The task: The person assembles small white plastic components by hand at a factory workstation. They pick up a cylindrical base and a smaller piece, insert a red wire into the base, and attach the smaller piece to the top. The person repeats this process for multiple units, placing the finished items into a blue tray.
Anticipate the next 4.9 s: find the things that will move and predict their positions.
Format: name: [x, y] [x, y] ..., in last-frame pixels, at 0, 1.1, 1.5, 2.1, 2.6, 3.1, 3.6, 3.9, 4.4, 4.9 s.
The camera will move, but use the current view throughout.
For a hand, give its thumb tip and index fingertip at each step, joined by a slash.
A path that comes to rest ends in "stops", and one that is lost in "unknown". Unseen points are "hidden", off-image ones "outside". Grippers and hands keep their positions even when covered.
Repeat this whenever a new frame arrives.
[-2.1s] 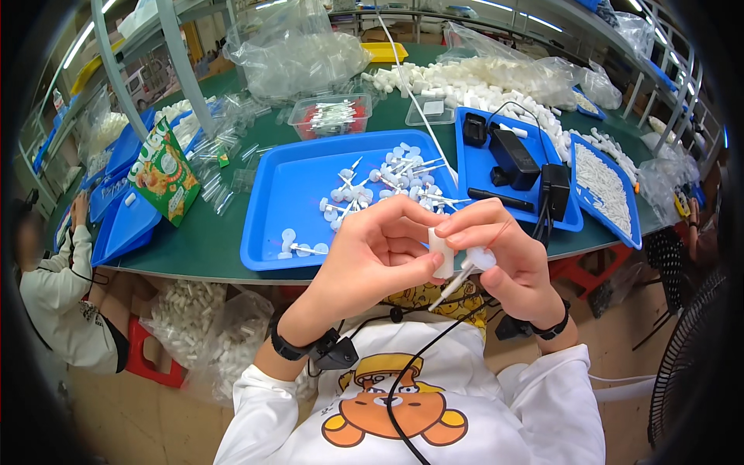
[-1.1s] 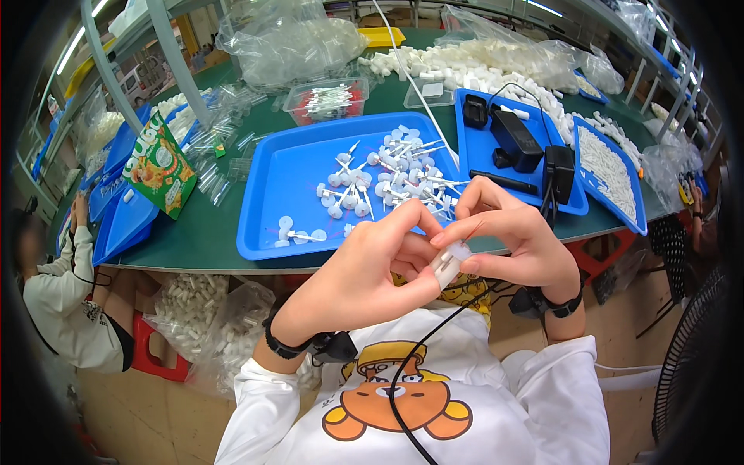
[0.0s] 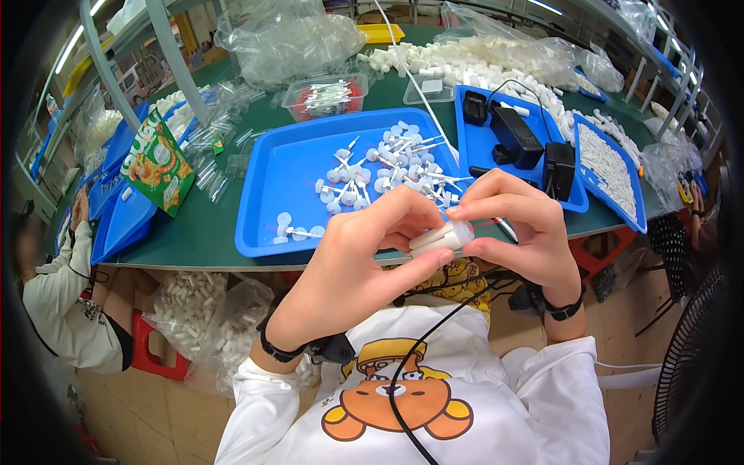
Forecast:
white slotted plastic cylinder: [435, 243] [447, 241] [481, 242] [476, 260] [481, 242] [480, 252] [472, 236] [468, 248] [470, 254] [474, 259]
round cap with white stem and red wire: [462, 234] [482, 239] [514, 230] [510, 246] [518, 235] [520, 244] [504, 231] [503, 240] [499, 247] [490, 250]
clear plastic tube: hidden hidden hidden [213, 187] [271, 209] [436, 264] [439, 248] [437, 262] hidden hidden
left hand: [442, 259]/[436, 225] [427, 255]/[419, 202] [206, 174]/[199, 173] [225, 201]/[217, 188] [290, 211]/[317, 184] [455, 293]/[453, 242] [462, 262]/[440, 236] [470, 272]/[447, 245] [465, 261]/[483, 251] [469, 264]/[496, 243]
right hand: [466, 253]/[455, 217] [460, 257]/[466, 225] [494, 249]/[496, 219] [495, 268]/[490, 235] [492, 256]/[500, 222] [486, 265]/[495, 230] [472, 252]/[480, 216] [474, 264]/[479, 226] [481, 267]/[474, 240] [477, 271]/[451, 235]

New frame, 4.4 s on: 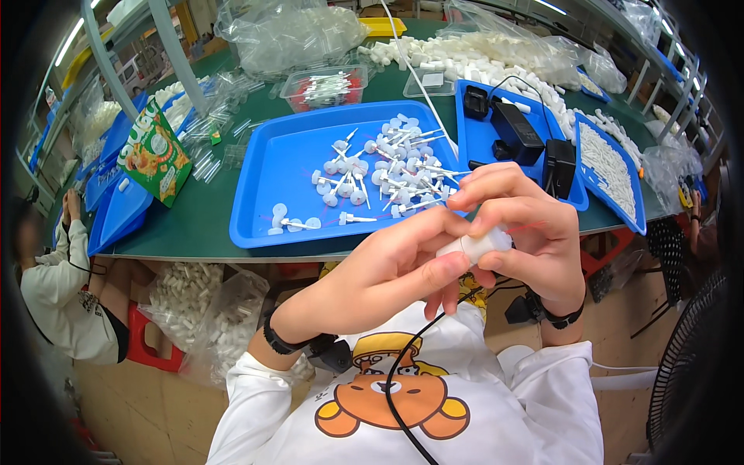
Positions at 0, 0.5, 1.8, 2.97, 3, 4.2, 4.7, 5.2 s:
white slotted plastic cylinder: [467, 249] [472, 254] [443, 231] [416, 250] [415, 250] [429, 271] [430, 269] [442, 283]
round cap with white stem and red wire: [498, 242] [488, 245] [452, 221] [432, 226] [431, 227] [441, 242] [443, 246] [454, 258]
left hand: [462, 255]/[480, 246] [466, 259]/[495, 238] [441, 225]/[465, 205] [421, 203]/[437, 238] [422, 206]/[431, 249] [426, 212]/[471, 249] [435, 231]/[469, 227] [451, 250]/[473, 242]
right hand: [478, 262]/[472, 234] [474, 266]/[448, 229] [458, 235]/[455, 211] [413, 278]/[431, 216] [409, 281]/[430, 216] [511, 207]/[418, 191] [450, 235]/[409, 288] [459, 256]/[373, 248]

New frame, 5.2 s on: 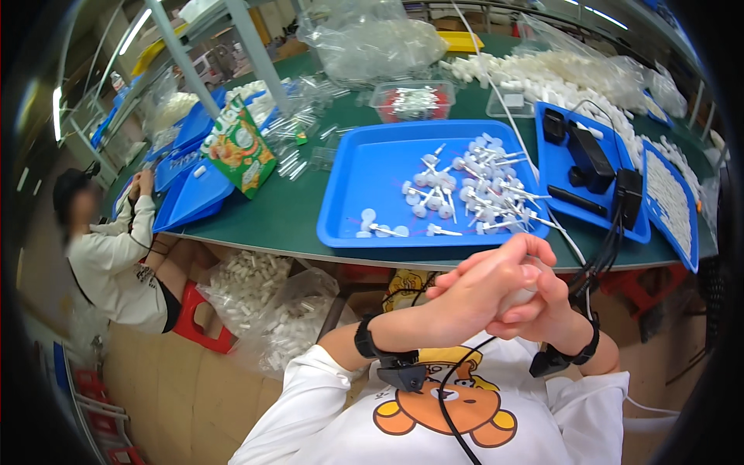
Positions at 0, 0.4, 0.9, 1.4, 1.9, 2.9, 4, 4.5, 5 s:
white slotted plastic cylinder: [518, 296] [520, 297] [530, 284] [509, 281] [524, 290] [505, 348] [502, 275] [500, 264] [510, 272]
round cap with white stem and red wire: [531, 274] [531, 281] [540, 263] [520, 257] [529, 266] [508, 346] [509, 254] [505, 239] [516, 252]
left hand: [530, 267]/[548, 262] [528, 274]/[543, 268] [540, 271]/[547, 269] [501, 223]/[542, 274] [517, 259]/[560, 282] [526, 367]/[568, 342] [501, 232]/[542, 235] [491, 220]/[540, 223] [533, 276]/[527, 249]
right hand: [539, 272]/[460, 259] [531, 279]/[466, 258] [574, 235]/[473, 229] [558, 241]/[481, 245] [566, 268]/[482, 252] [501, 382]/[455, 300] [538, 249]/[485, 294] [529, 227]/[509, 284] [550, 222]/[503, 271]

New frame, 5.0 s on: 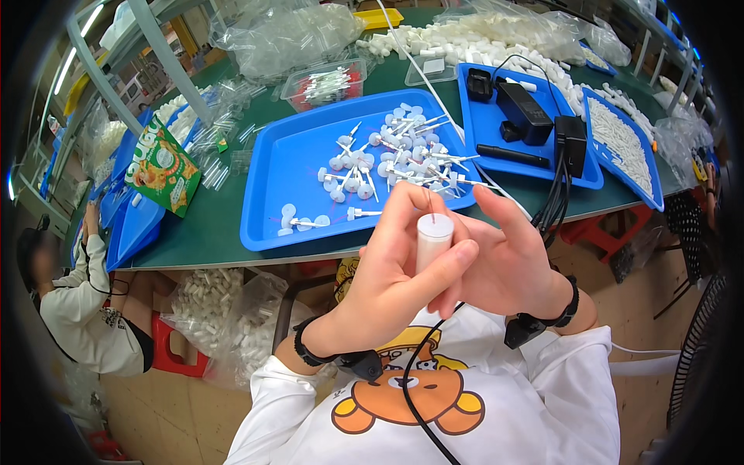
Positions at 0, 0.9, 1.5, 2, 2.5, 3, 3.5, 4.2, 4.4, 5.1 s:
white slotted plastic cylinder: [432, 250] [423, 233] [152, 257] hidden hidden hidden hidden hidden hidden hidden
round cap with white stem and red wire: [435, 227] [424, 215] [145, 235] hidden hidden hidden hidden hidden hidden hidden
left hand: [459, 250]/[449, 221] [422, 208]/[420, 203] [134, 240]/[145, 224] [188, 294]/[196, 305] [182, 230]/[204, 231] outside outside outside outside/[558, 15] [274, 136]/[286, 158]
right hand: [474, 186]/[426, 249] [494, 159]/[409, 204] [670, 124]/[597, 90] [645, 129]/[590, 111] [506, 331]/[464, 282] [278, 278]/[276, 215] [297, 211]/[296, 201] [295, 255]/[291, 231] [295, 288]/[287, 253] [419, 113]/[422, 106]

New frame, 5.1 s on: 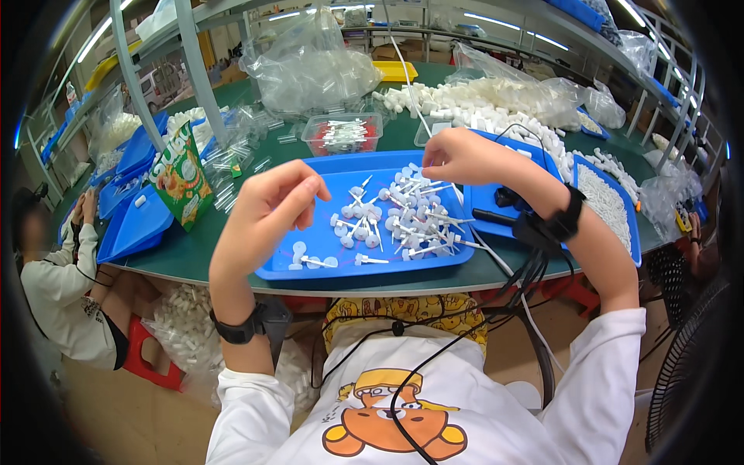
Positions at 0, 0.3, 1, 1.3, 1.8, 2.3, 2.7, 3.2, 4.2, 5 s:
white slotted plastic cylinder: [524, 155] [524, 155] [524, 155] [524, 155] [521, 153] [505, 177] [454, 248] [441, 243] [457, 260] [447, 252]
round cap with white stem and red wire: hidden hidden [510, 114] [583, 177] [561, 160] [534, 141] [474, 300] [498, 264] [478, 257] [480, 260]
left hand: [313, 182]/[318, 202] [288, 176]/[293, 193] [301, 180]/[304, 195] [301, 181]/[301, 198] [309, 180]/[310, 194] [336, 175]/[343, 175] [434, 254]/[443, 213] [427, 236]/[437, 217] [440, 255]/[445, 233] [438, 249]/[442, 227]
right hand: [428, 176]/[430, 170] [403, 179]/[398, 171] [496, 110]/[498, 113] [578, 158]/[578, 163] [519, 154]/[520, 155] [531, 137]/[529, 137] [470, 313]/[459, 283] [482, 284]/[484, 246] [474, 278]/[463, 243] [475, 279]/[466, 245]

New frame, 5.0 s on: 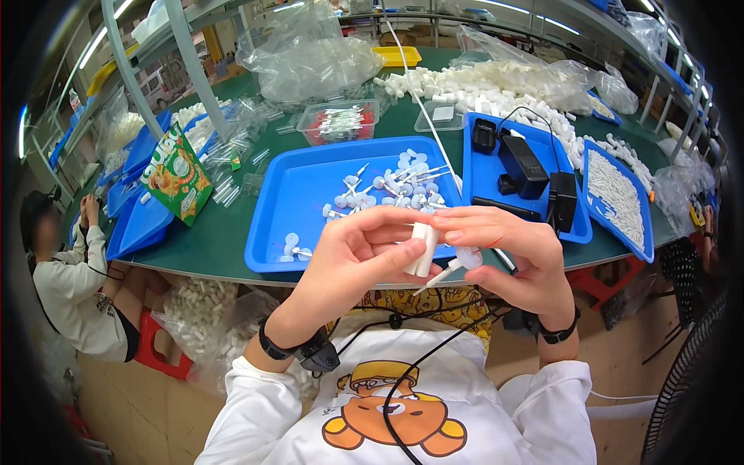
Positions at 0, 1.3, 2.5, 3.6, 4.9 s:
white slotted plastic cylinder: [420, 250] [427, 276] [426, 277] [427, 251] [427, 278]
round cap with white stem and red wire: [467, 257] [457, 279] [451, 256] [448, 227] [442, 261]
left hand: [420, 244]/[429, 219] [429, 270]/[441, 254] [425, 274]/[441, 249] [426, 251]/[435, 213] [430, 278]/[418, 252]
right hand: [463, 278]/[450, 241] [461, 291]/[449, 264] [452, 278]/[460, 197] [442, 256]/[459, 184] [451, 272]/[430, 251]

